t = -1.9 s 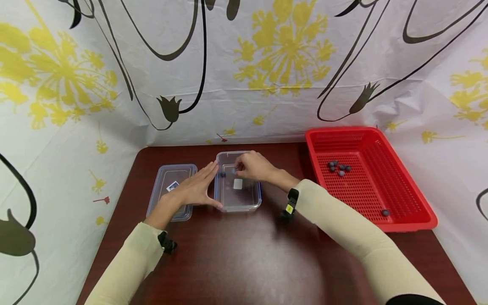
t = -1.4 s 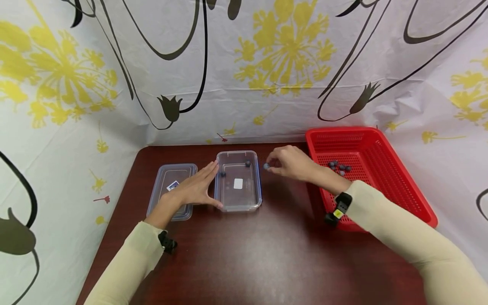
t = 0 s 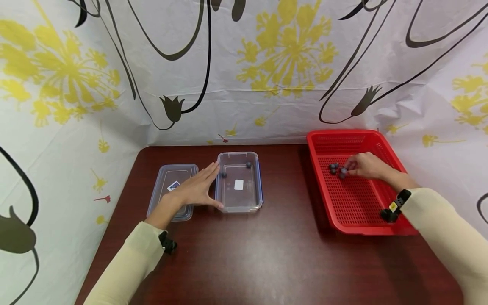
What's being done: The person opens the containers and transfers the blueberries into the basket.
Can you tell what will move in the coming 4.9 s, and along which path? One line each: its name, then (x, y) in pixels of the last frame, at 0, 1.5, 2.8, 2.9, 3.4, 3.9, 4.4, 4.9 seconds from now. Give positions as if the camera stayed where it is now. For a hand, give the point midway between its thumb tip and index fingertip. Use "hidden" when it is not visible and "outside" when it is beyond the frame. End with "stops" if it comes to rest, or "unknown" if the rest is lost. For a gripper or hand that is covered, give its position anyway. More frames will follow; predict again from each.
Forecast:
blueberry: (223, 175) (223, 175) (223, 175) (223, 175) (224, 176) (224, 176) (225, 176) (233, 169)
right hand: (350, 172) (279, 158) (232, 173) (232, 174) (229, 174) (229, 175) (231, 175) (239, 170)

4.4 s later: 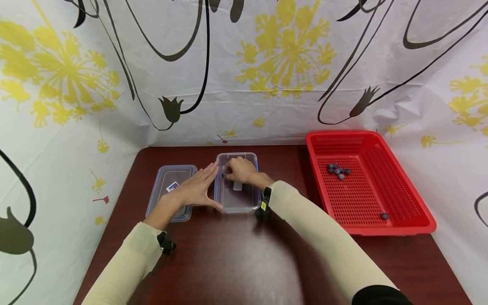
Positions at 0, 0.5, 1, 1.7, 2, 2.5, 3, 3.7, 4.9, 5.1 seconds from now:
blueberry: (223, 176) (231, 170) (260, 163) (323, 158) (340, 162) (347, 170) (347, 172) hidden (350, 176) (350, 176)
right hand: (230, 175) (238, 170) (266, 165) (327, 159) (347, 164) (354, 172) (353, 171) (308, 162) (251, 164) (250, 164)

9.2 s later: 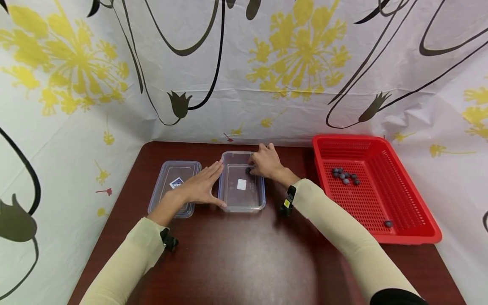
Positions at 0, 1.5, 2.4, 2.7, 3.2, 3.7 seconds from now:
blueberry: (248, 170) (246, 170) (245, 161) (250, 160) (282, 160) (324, 155)
right hand: (254, 168) (252, 170) (251, 162) (255, 162) (288, 163) (329, 158)

